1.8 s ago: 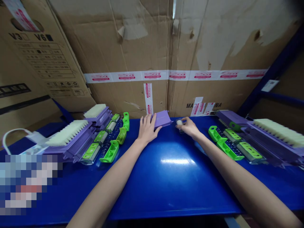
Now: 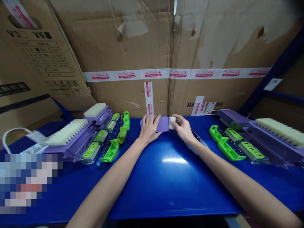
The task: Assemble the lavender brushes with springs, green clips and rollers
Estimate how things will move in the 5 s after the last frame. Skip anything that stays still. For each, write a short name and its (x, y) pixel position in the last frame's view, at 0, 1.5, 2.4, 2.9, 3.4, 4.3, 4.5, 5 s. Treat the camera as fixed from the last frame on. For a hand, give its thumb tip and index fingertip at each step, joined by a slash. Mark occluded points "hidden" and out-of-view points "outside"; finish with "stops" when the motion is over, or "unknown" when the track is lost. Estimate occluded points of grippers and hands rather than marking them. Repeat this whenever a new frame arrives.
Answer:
lavender brush with white bristles: (158, 124) (157, 123) (157, 122) (158, 123) (157, 122) (153, 119) (157, 123) (157, 123)
white roller with green clip: (172, 122) (172, 121) (171, 124) (172, 124) (171, 123) (165, 117) (170, 123) (171, 124)
left hand: (162, 129)/(160, 115) (161, 128)/(160, 116) (159, 127)/(161, 117) (159, 127)/(161, 117) (159, 127)/(161, 117) (155, 124)/(154, 112) (158, 127)/(160, 116) (161, 129)/(162, 117)
right hand: (171, 121)/(172, 116) (169, 122)/(171, 116) (173, 118)/(171, 119) (173, 118)/(171, 116) (171, 116)/(170, 117) (174, 121)/(180, 106) (172, 122)/(178, 107) (171, 123)/(175, 110)

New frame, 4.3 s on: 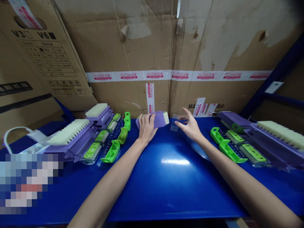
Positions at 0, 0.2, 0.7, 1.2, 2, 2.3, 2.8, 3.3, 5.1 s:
lavender brush with white bristles: (154, 120) (158, 124) (159, 124) (162, 124) (163, 117) (167, 120) (170, 126) (181, 123) hidden
white roller with green clip: (166, 118) (171, 124) (172, 125) (175, 127) (165, 105) (166, 106) hidden hidden hidden
clear plastic roller cover: (175, 123) (174, 124) (173, 125) (176, 128) (165, 103) (166, 105) hidden hidden hidden
left hand: (156, 125)/(156, 113) (159, 128)/(161, 117) (162, 130)/(163, 118) (164, 128)/(157, 118) (161, 121)/(158, 120) (161, 121)/(161, 127) (165, 127)/(163, 134) (163, 126)/(161, 131) (164, 128)/(163, 129)
right hand: (175, 122)/(182, 107) (173, 123)/(179, 109) (172, 124)/(176, 111) (177, 120)/(178, 118) (165, 128)/(177, 107) (165, 126)/(176, 109) (166, 125)/(177, 112) (176, 125)/(181, 108) unknown

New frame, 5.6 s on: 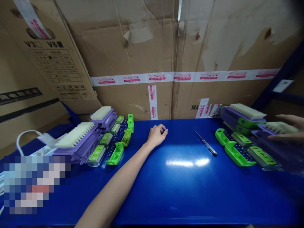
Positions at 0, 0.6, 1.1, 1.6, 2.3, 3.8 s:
lavender brush with white bristles: (251, 133) (207, 125) (166, 129) (166, 129) (164, 127) (167, 129)
green plastic end cap: (222, 136) (222, 136) (222, 136) (222, 136) (207, 131) (191, 115)
left hand: (167, 130)/(166, 131) (164, 125)/(163, 124) (160, 127)/(163, 119) (172, 136)/(169, 124) (170, 131)/(165, 121) (172, 136)/(165, 125)

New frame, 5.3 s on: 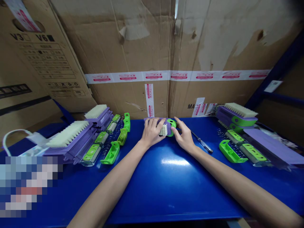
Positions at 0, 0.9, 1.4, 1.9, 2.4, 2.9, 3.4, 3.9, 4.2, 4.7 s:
green plastic end cap: (171, 125) (171, 125) (170, 124) (171, 133) (169, 133) (169, 134) (169, 133) (168, 131) stops
left hand: (163, 133)/(164, 119) (165, 132)/(168, 121) (166, 132)/(167, 120) (169, 133)/(161, 120) (168, 133)/(162, 120) (168, 133)/(161, 120) (168, 132)/(160, 120) stops
right hand: (172, 128)/(173, 117) (169, 128)/(173, 117) (170, 127)/(173, 117) (173, 123)/(173, 118) (172, 127)/(173, 118) (172, 128)/(171, 120) (172, 128)/(171, 121) (172, 130)/(171, 120) (189, 116)/(186, 114) unknown

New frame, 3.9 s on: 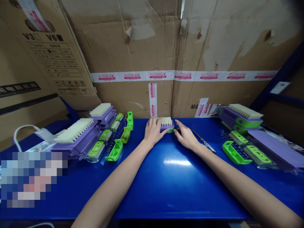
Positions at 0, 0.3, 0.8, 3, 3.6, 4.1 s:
green plastic end cap: (171, 130) (171, 130) (171, 130) (171, 130) (170, 125) (169, 125)
white roller in holder: (238, 139) (238, 139) hidden hidden (189, 125) (172, 132)
flat green clip: (239, 137) (239, 137) hidden hidden (190, 123) (172, 130)
left hand: (169, 130)/(161, 118) (169, 130)/(162, 119) (169, 129)/(161, 119) (168, 129)/(161, 118) (159, 125)/(161, 120) (161, 125)/(161, 123)
right hand: (175, 130)/(174, 120) (193, 116)/(190, 114) unknown

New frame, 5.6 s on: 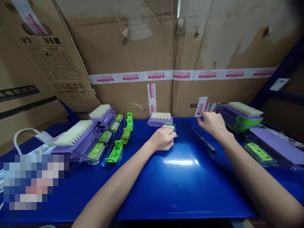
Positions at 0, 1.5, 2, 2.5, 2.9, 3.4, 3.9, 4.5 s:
white roller in holder: (171, 130) (169, 128) (170, 126) (172, 125) (173, 124) stops
flat green clip: hidden (172, 136) (171, 133) (165, 126) (162, 128) stops
small metal springs: hidden (218, 100) (200, 116) (177, 135) (186, 117) (192, 125) stops
left hand: (172, 138)/(173, 138) (173, 137)/(171, 135) (171, 133)/(170, 133) (164, 127)/(167, 123) (164, 128)/(168, 127) (167, 130)/(170, 129) (169, 130)/(169, 130) (170, 131)/(169, 131)
right hand: (199, 118)/(198, 116) (213, 104)/(221, 92) (176, 126)/(170, 121) (177, 129)/(171, 122) (173, 125)/(173, 124) (170, 125)/(170, 126) (170, 127)/(171, 126) (169, 130)/(170, 125)

